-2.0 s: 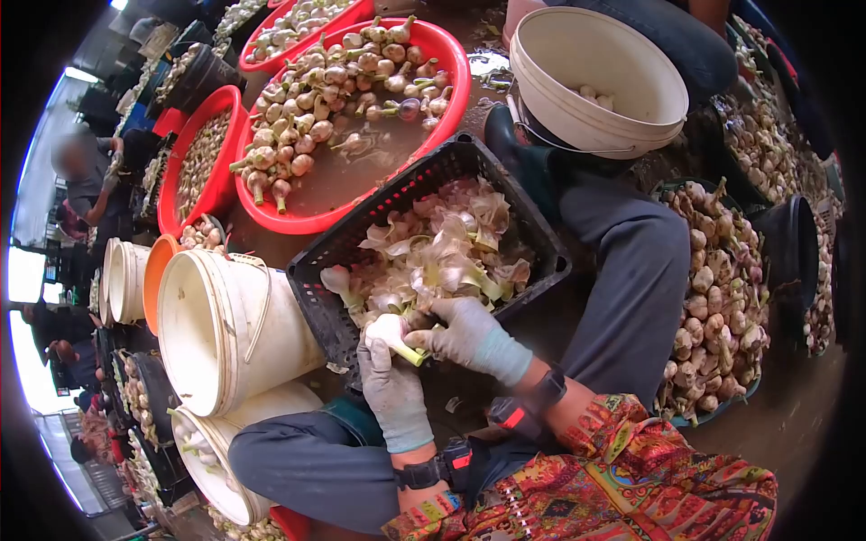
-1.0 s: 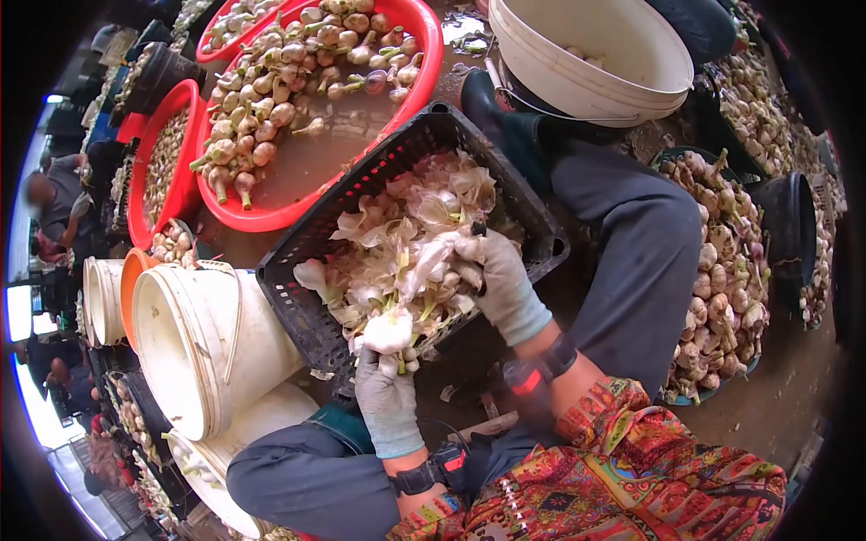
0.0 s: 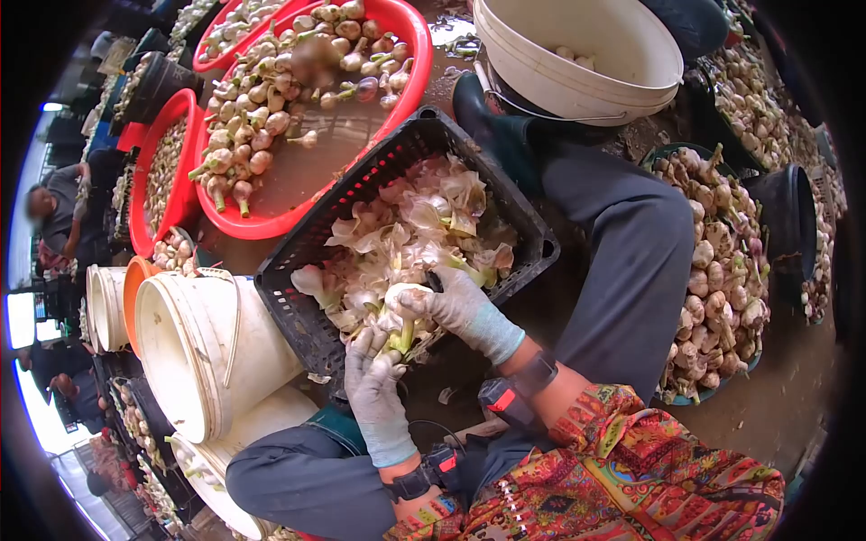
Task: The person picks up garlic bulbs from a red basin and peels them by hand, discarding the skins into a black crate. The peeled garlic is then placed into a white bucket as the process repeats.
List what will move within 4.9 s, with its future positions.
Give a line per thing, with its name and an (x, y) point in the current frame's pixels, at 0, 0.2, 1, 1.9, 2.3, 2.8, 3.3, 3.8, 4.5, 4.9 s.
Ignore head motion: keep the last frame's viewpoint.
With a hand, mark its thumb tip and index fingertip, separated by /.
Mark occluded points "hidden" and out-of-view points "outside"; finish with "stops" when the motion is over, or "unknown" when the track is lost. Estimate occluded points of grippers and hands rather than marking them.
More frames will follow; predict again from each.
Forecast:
white garlic bulb with green stem: (406, 302) (402, 311) (138, 375) hidden hidden hidden hidden hidden hidden hidden
pink-purple garlic bulb: hidden hidden hidden (371, 116) (321, 254) (357, 385) (381, 364) (385, 354) (389, 353) (377, 389)
left hand: (395, 361)/(374, 327) (401, 349)/(396, 326) (176, 384)/(171, 361) (370, 115)/(365, 108) (287, 240)/(321, 227) (321, 382)/(349, 374) (355, 361)/(377, 349) (373, 362)/(366, 344) (396, 377)/(379, 340) (387, 413)/(370, 366)
right hand: (400, 300)/(402, 282) (406, 291)/(400, 281) (429, 269)/(429, 255) (430, 247)/(427, 245) (413, 297)/(406, 257) (389, 388)/(380, 368) (406, 368)/(406, 357) (404, 324)/(395, 326) (428, 338)/(415, 303) (454, 271)/(447, 265)

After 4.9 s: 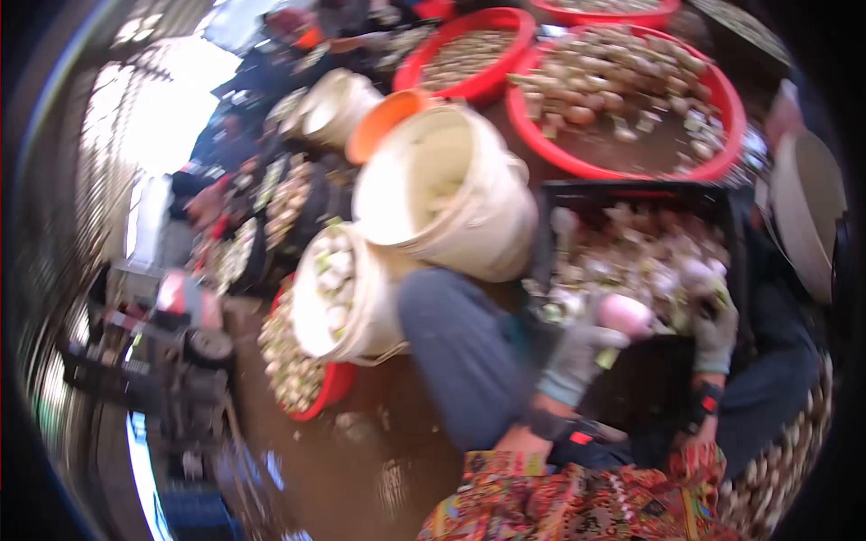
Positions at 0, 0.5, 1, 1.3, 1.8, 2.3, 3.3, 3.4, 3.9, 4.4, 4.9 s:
pink-purple garlic bulb: (624, 316) (559, 303) (565, 303) (563, 303) (584, 291) (576, 307) (564, 295) (570, 298) (574, 298) (563, 303) (505, 262)
small black-handled knife: hidden (643, 309) (648, 309) (643, 297) (677, 300) (714, 294) hidden hidden hidden hidden hidden
left hand: (619, 336)/(628, 300) (620, 302)/(617, 283) (627, 303)/(619, 282) (621, 302)/(617, 282) (635, 303)/(635, 286) (639, 312)/(639, 302) (622, 298)/(625, 292) (627, 301)/(625, 292) (620, 303)/(614, 290) (620, 303)/(626, 303) (527, 276)/(542, 267)
right hand: (694, 296)/(690, 290) (633, 308)/(640, 298) (642, 307)/(648, 302) (635, 301)/(639, 301) (663, 296)/(666, 282) (697, 277)/(694, 279) (658, 297)/(667, 289) (646, 299)/(657, 295) (647, 295)/(653, 292) (688, 282)/(691, 280) (676, 292)/(678, 290)

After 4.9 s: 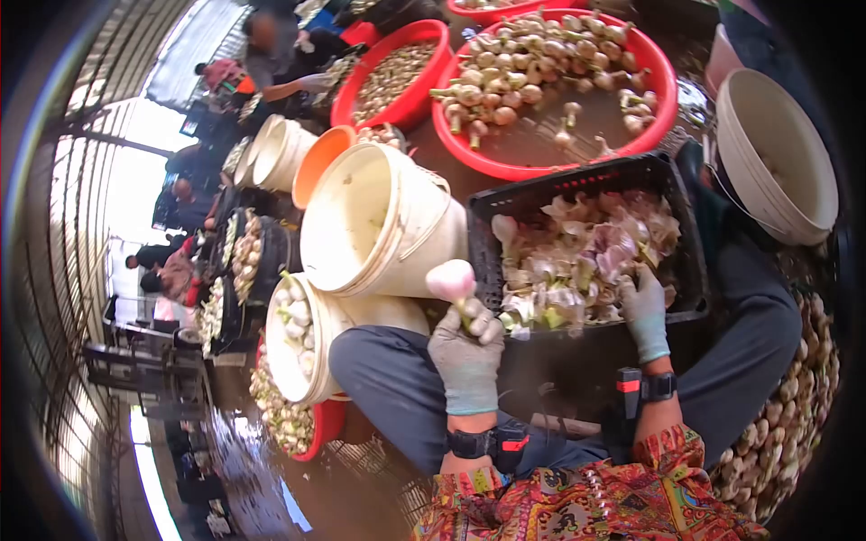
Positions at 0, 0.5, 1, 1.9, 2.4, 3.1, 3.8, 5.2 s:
pink-purple garlic bulb: (451, 281) (304, 363) (304, 363) (304, 363) (304, 363) (304, 363) hidden hidden
small white garlic bulb: hidden hidden (561, 151) (551, 309) (560, 315) (559, 318) (563, 300) (568, 299)
left hand: (450, 304)/(464, 291) (431, 128)/(435, 122) (562, 157)/(565, 149) (539, 298)/(549, 292) (551, 300)/(562, 296) (565, 318)/(569, 290) (543, 301)/(560, 285) (568, 303)/(562, 288)
right hand: (623, 278)/(625, 275) (612, 282)/(620, 278) (611, 264)/(614, 271) (566, 327)/(554, 314) (575, 328)/(576, 317) (580, 318)/(573, 321) (592, 294)/(602, 294) (583, 303)/(587, 297)

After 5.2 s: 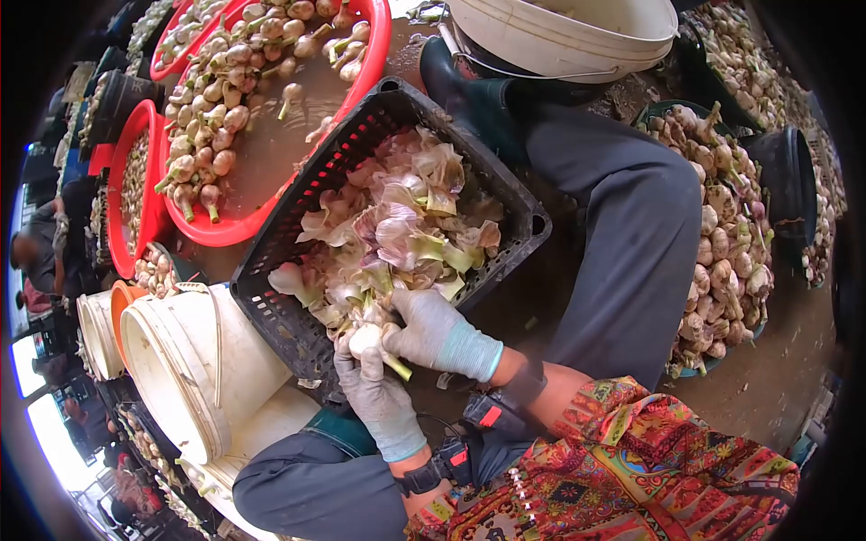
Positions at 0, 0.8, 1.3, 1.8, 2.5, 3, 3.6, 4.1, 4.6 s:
small white garlic bulb: (368, 342) (371, 340) (373, 345) (363, 337) (368, 322) (368, 323) (346, 350) (121, 400) hidden
small black-handled knife: hidden hidden (407, 302) hidden hidden (401, 323) hidden hidden hidden
left hand: (370, 350)/(355, 332) (371, 352)/(358, 332) (362, 359)/(360, 334) (368, 362)/(365, 334) (386, 347)/(346, 331) (393, 349)/(345, 332) (360, 380)/(363, 353) (128, 425)/(123, 368) (227, 167)/(221, 149)
right hand: (388, 331)/(391, 316) (392, 329)/(391, 314) (392, 320)/(397, 306) (428, 268)/(414, 249) (392, 307)/(404, 296) (388, 338)/(403, 324) (434, 259)/(442, 245) (416, 276)/(423, 264) (390, 258)/(398, 255)

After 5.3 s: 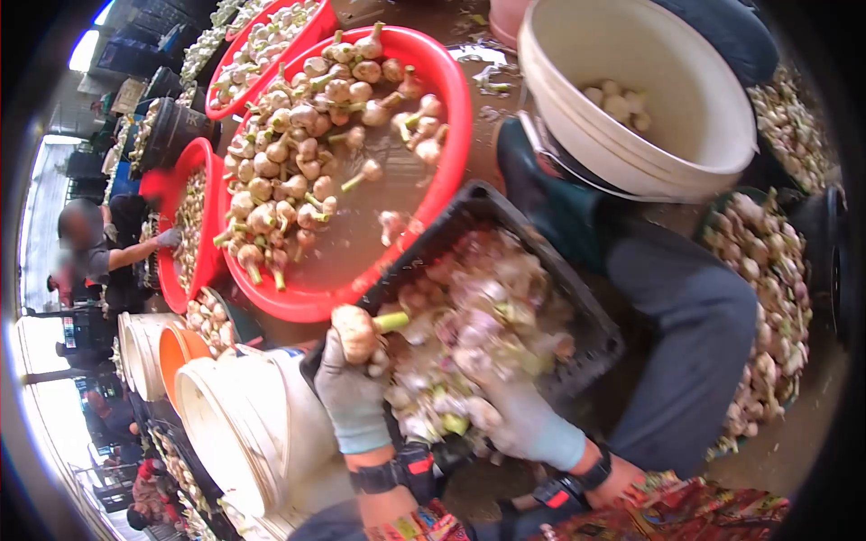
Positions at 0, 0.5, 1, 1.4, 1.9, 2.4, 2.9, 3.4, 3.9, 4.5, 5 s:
large tan-white garlic bulb: (355, 333) (433, 474) (439, 476) (448, 474) (437, 471) (408, 475) (439, 452) (432, 458) (443, 463) (449, 464) (419, 488)
small black-handled knife: hidden hidden hidden hidden hidden hidden hidden hidden (472, 449) (477, 420) hidden
left hand: (328, 331)/(349, 316) (406, 481)/(420, 460) (412, 481)/(432, 468) (432, 476)/(443, 453) (438, 478)/(434, 454) (401, 489)/(395, 464) (448, 463)/(422, 447) (451, 472)/(419, 456) (450, 479)/(430, 459) (438, 477)/(435, 454) (400, 510)/(401, 477)
right hand: (475, 405)/(469, 365) (462, 478)/(445, 454) (481, 475)/(474, 473) (475, 473)/(471, 455) (462, 466)/(456, 449) (472, 438)/(480, 416) (464, 449)/(460, 427) (461, 458)/(459, 441) (465, 466)/(467, 437) (466, 432)/(467, 416) (492, 374)/(498, 367)

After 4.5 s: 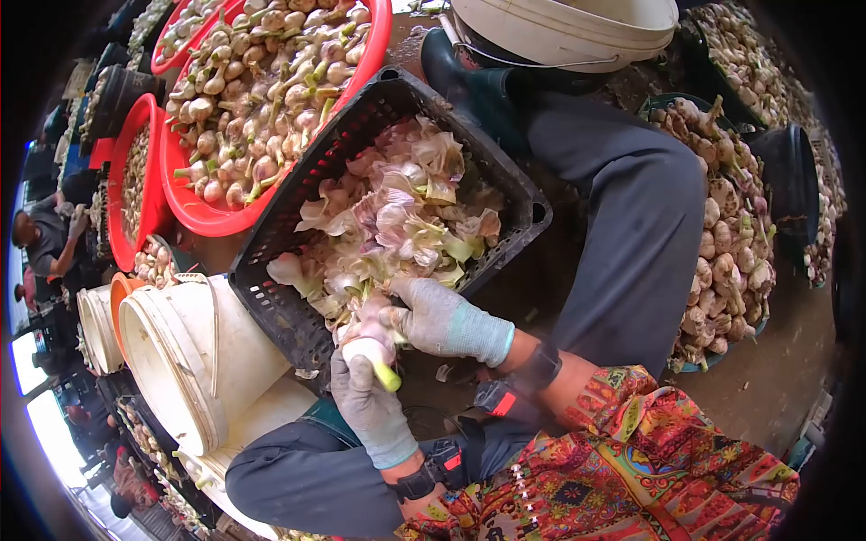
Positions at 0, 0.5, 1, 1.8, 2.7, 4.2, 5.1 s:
large tan-white garlic bulb: (365, 349) (331, 374) (348, 333) (352, 328) (348, 326) (285, 368) hidden
left hand: (352, 361)/(351, 340) (312, 403)/(311, 362) (339, 361)/(335, 325) (345, 355)/(338, 325) (373, 352)/(344, 329) (297, 403)/(303, 388) (250, 162)/(246, 166)
right hand: (384, 313)/(387, 299) (408, 246)/(414, 239) (373, 337)/(382, 318) (375, 323)/(393, 306) (376, 332)/(392, 318) (401, 273)/(412, 265) (405, 258)/(415, 250)

